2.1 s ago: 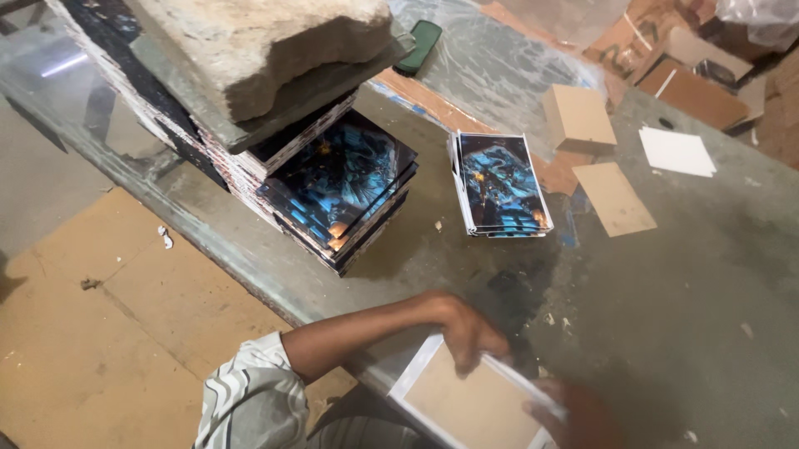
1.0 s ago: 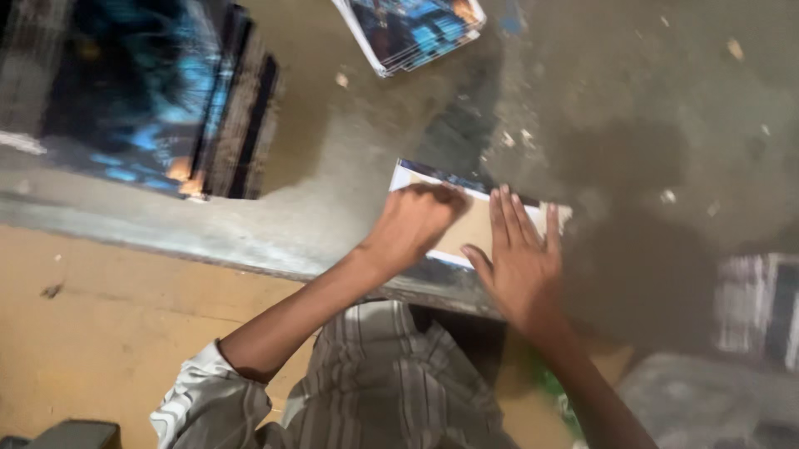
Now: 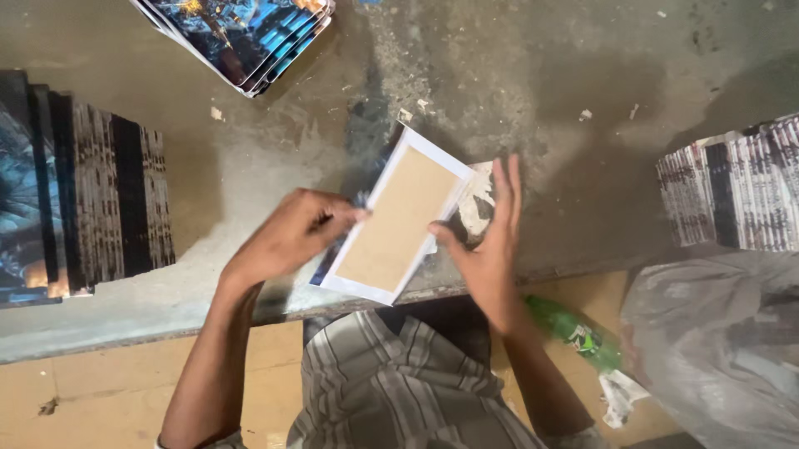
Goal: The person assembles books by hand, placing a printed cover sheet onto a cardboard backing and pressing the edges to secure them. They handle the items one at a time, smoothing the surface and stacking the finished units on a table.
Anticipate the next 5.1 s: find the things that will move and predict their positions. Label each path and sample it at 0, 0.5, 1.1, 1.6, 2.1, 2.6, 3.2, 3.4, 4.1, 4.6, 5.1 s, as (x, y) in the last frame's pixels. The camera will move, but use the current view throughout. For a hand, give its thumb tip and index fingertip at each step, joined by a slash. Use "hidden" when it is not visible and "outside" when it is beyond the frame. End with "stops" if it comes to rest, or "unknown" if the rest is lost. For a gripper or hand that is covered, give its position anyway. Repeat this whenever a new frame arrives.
cardboard backing wrapped in a printed cover: (397, 217) (419, 244) (408, 248) (410, 250) (416, 247) (415, 250) (405, 242) (407, 248) (405, 260) (407, 283) (403, 277)
left hand: (364, 217)/(362, 221) (378, 193)/(402, 201) (369, 179)/(382, 199) (367, 173)/(379, 200) (386, 189)/(389, 182) (363, 198)/(372, 183) (388, 222)/(390, 172) (388, 229)/(394, 188) (415, 136)/(427, 107) (420, 125)/(422, 95) (422, 122)/(416, 84)
right hand: (427, 231)/(497, 162) (483, 183)/(457, 191) (462, 193)/(443, 195) (460, 192)/(444, 196) (463, 189)/(444, 191) (446, 202)/(443, 185) (425, 199)/(426, 182) (417, 237)/(416, 164) (416, 241)/(411, 197) (414, 267)/(481, 187) (410, 260)/(483, 175)

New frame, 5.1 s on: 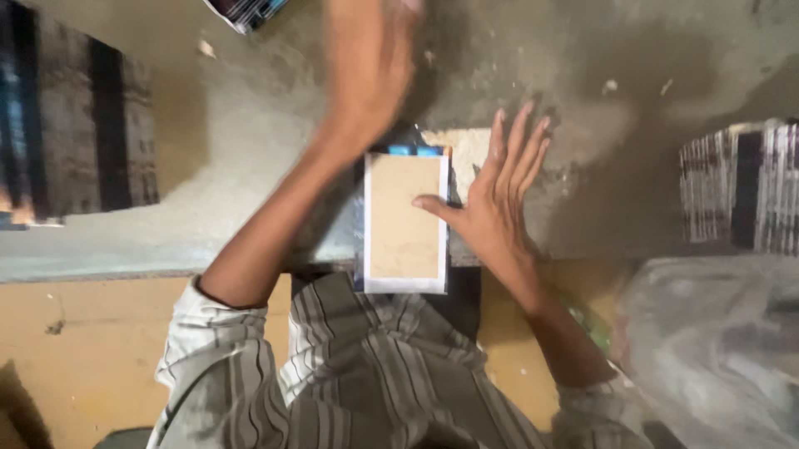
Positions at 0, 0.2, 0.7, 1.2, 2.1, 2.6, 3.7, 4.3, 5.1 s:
cardboard backing wrapped in a printed cover: (404, 221) (409, 212) (399, 208) (414, 174) (399, 196) (494, 156) (450, 189) (426, 186) (403, 196)
left hand: (446, 50)/(444, 0) (462, 116)/(478, 85) (458, 88)/(455, 40) (458, 23)/(488, 2) (435, 139)/(439, 143) (415, 174)/(405, 194) (391, 143)/(414, 151) (373, 139)/(385, 123) (388, 168)/(396, 150)
right hand: (414, 205)/(506, 119) (417, 197)/(511, 109) (414, 190)/(511, 106) (397, 196)/(482, 86) (401, 241)/(497, 155) (495, 169)/(507, 136) (518, 140)/(498, 147) (472, 133)/(458, 116) (418, 198)/(411, 137)

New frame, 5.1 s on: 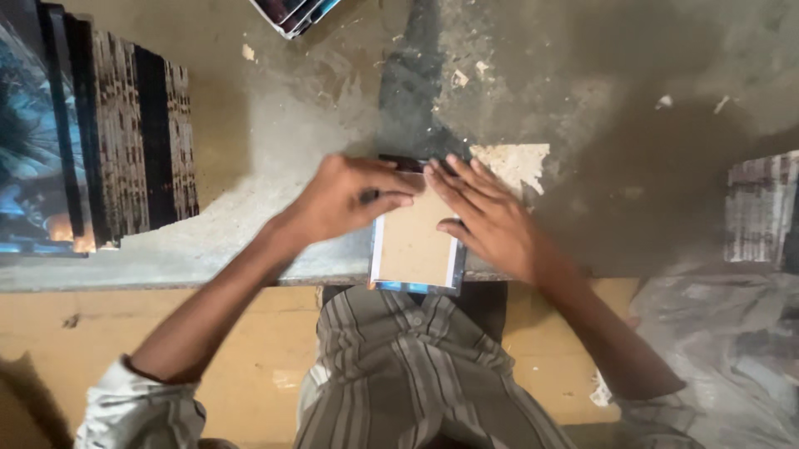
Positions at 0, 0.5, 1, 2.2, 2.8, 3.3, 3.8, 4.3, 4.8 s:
cardboard backing wrapped in a printed cover: (419, 227) (421, 231) (409, 228) outside outside stops
blue and black printed cover sheet: (292, 10) (292, 10) (292, 10) (292, 10) (292, 10) outside outside outside outside
left hand: (405, 198)/(412, 178) (462, 137)/(495, 108) (508, 152)/(541, 121) outside outside outside outside outside outside
right hand: (435, 229)/(430, 169) (438, 223)/(451, 183) (432, 220)/(516, 154) (439, 217)/(500, 162) (473, 183)/(525, 143) (478, 177)/(524, 138) (480, 174)/(520, 139) (481, 176)/(514, 142) (470, 180)/(518, 128)

